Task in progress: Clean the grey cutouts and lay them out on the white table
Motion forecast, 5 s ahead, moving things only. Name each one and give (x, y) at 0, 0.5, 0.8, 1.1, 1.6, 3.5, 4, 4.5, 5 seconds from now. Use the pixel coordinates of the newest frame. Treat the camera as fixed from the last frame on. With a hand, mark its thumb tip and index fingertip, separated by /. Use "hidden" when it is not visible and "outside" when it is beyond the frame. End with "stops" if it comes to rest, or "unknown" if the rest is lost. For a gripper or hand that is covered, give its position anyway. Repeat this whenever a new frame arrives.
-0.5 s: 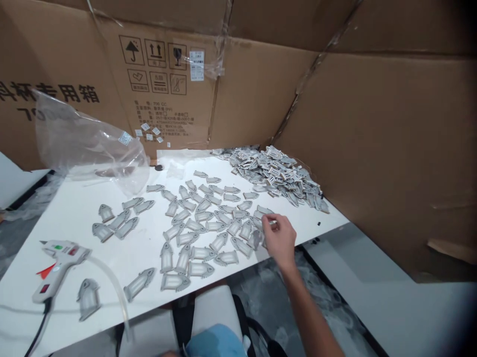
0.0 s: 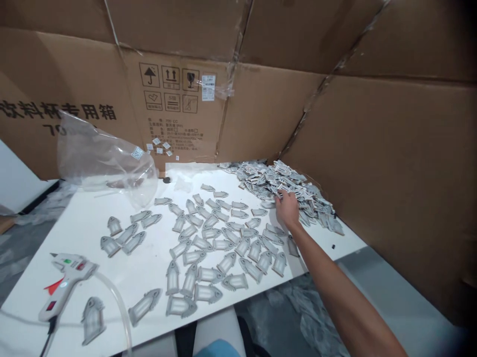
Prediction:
grey arched cutout: (280, 195) (250, 264) (192, 352) outside outside hidden hidden hidden hidden
grey arched cutout: hidden hidden hidden hidden hidden hidden hidden (261, 259) (215, 296)
right hand: (278, 196)/(277, 192) (259, 265)/(258, 252) outside/(203, 347) outside outside (274, 205)/(271, 197) (284, 206)/(284, 200) (268, 255)/(271, 250) (220, 308)/(222, 291)

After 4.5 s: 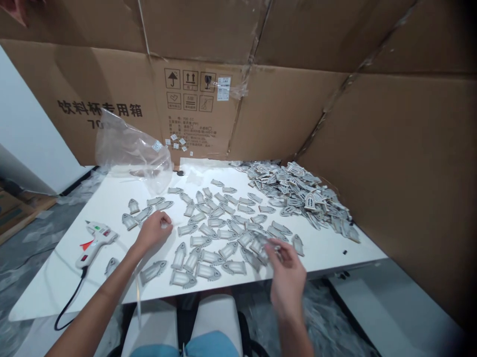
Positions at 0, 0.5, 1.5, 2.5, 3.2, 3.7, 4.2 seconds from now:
grey arched cutout: (260, 247) (212, 271) (190, 283) (199, 285) (319, 246) hidden hidden
grey arched cutout: hidden hidden hidden hidden hidden (304, 219) (304, 233)
left hand: (168, 225)/(169, 224) (170, 233)/(172, 217) (190, 282)/(193, 281) (197, 280)/(193, 267) (184, 288)/(181, 289) (172, 267)/(174, 270) (168, 228)/(170, 228)
right hand: (267, 243)/(271, 240) (217, 277)/(221, 268) (196, 294)/(203, 277) (205, 291)/(209, 289) (324, 247)/(328, 248) (298, 217)/(301, 218) (297, 221)/(302, 216)

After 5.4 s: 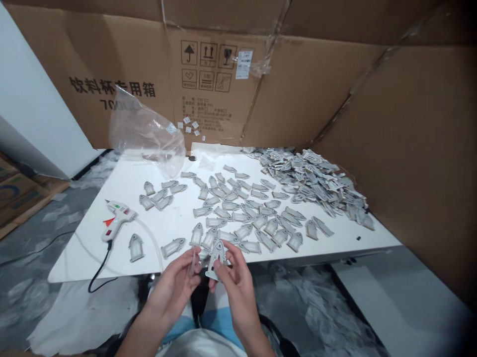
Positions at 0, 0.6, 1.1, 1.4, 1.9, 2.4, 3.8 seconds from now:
grey arched cutout: (217, 259) (208, 266) (205, 270) (206, 272) (207, 273) (203, 272) (202, 272)
left hand: (198, 256)/(200, 249) (203, 263)/(199, 263) (206, 266)/(199, 266) (199, 264)/(199, 268) (201, 271)/(199, 267) (199, 270)/(194, 272) (204, 276)/(200, 289)
right hand: (216, 258)/(222, 242) (212, 267)/(214, 251) (209, 271)/(212, 255) (210, 271)/(213, 255) (211, 271)/(215, 256) (203, 278)/(207, 260) (206, 276)/(209, 263)

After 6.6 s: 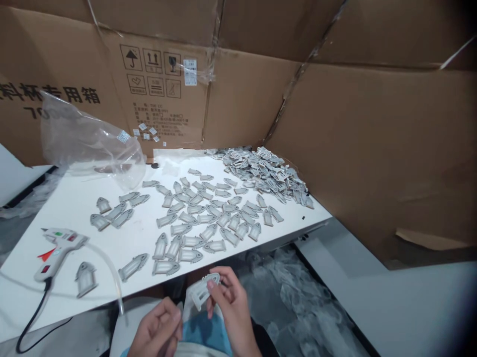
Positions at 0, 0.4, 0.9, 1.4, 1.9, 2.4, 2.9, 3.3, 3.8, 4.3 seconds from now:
grey arched cutout: (203, 289) (190, 297) (183, 309) (183, 304) (178, 303) (146, 264) (152, 200) stops
grey arched cutout: hidden hidden hidden hidden hidden hidden hidden hidden (261, 181) (231, 225)
left hand: (181, 310)/(176, 327) (185, 312)/(181, 323) (179, 307)/(176, 319) (175, 305)/(165, 325) (174, 306)/(172, 309) (146, 256)/(142, 261) (154, 198)/(147, 202) (156, 203)/(150, 207) unknown
right hand: (209, 279)/(210, 273) (195, 293)/(191, 286) (191, 297)/(182, 300) (183, 302)/(180, 296) (180, 301)/(188, 289) (184, 285)/(188, 275) (198, 284)/(198, 281) (238, 219)/(237, 220) (261, 184)/(260, 181) (223, 237)/(227, 227)

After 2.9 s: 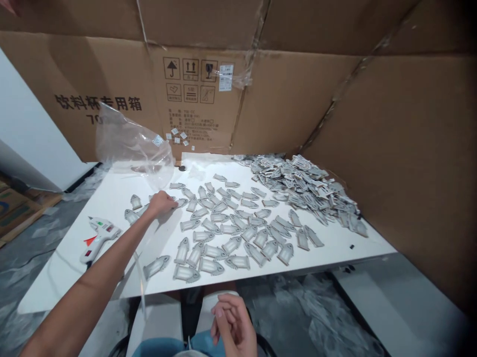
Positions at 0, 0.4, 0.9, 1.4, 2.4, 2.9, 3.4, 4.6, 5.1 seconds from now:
grey arched cutout: hidden hidden (297, 197) (259, 245) (188, 300) (187, 300) (184, 302) (315, 221) hidden
right hand: (219, 305)/(218, 300) (269, 239)/(267, 239) (298, 199)/(296, 196) (250, 258)/(254, 245) (194, 305)/(192, 290) (189, 310)/(193, 302) (186, 317)/(191, 305) (317, 218)/(320, 221) (312, 203)/(317, 208)

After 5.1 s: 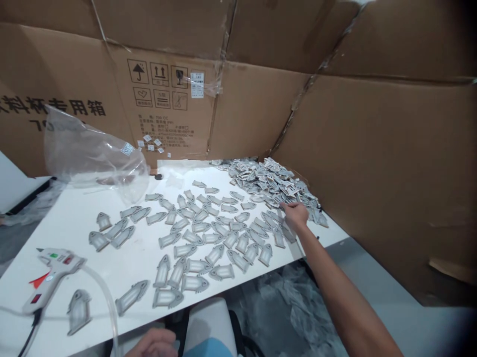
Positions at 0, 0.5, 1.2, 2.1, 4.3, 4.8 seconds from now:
grey arched cutout: (284, 206) (274, 212) (182, 352) (175, 342) hidden (291, 244)
grey arched cutout: hidden hidden hidden hidden (291, 231) (194, 323)
right hand: (282, 201)/(287, 205) (280, 210)/(281, 210) (191, 325)/(191, 318) (188, 321)/(188, 318) (280, 231)/(290, 227) (194, 339)/(198, 312)

